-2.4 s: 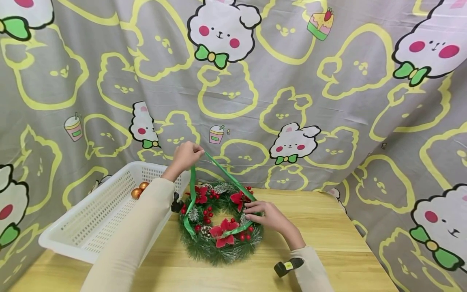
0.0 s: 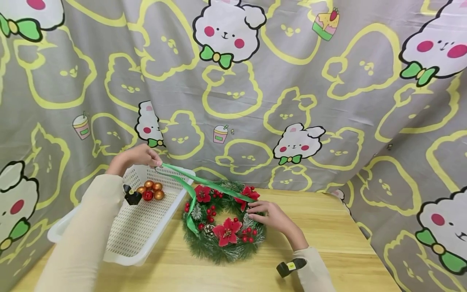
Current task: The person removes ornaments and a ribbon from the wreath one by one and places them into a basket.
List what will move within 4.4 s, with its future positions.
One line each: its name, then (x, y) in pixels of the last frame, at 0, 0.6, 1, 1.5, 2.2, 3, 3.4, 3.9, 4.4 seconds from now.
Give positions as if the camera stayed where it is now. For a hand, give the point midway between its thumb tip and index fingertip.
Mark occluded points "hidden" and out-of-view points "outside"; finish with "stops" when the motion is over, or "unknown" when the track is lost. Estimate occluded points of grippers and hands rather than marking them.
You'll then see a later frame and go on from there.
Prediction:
green satin ribbon: (175, 169) (163, 162) (155, 162) (149, 147) (160, 135) (121, 150) (122, 132) (111, 112) (146, 152)
left hand: (159, 165) (146, 158) (138, 157) (132, 140) (144, 126) (102, 127) (100, 117) (94, 94) (142, 126)

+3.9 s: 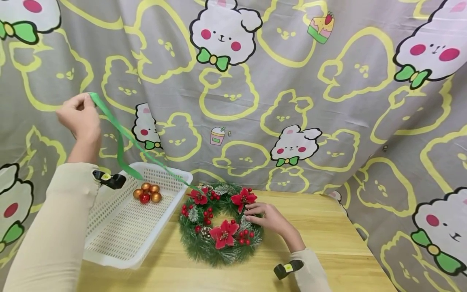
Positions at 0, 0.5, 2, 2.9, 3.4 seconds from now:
green satin ribbon: (108, 114) (143, 154) (115, 144) (158, 175) (156, 197)
left hand: (90, 97) (139, 128) (112, 112) (155, 150) (152, 172)

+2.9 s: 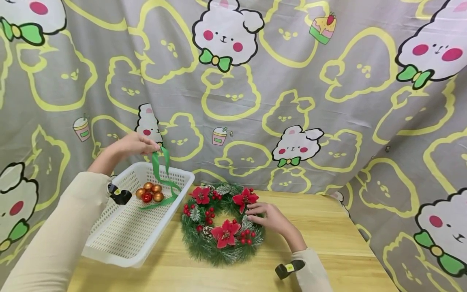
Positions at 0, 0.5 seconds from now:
green satin ribbon: (161, 174) (158, 196)
left hand: (157, 150) (154, 172)

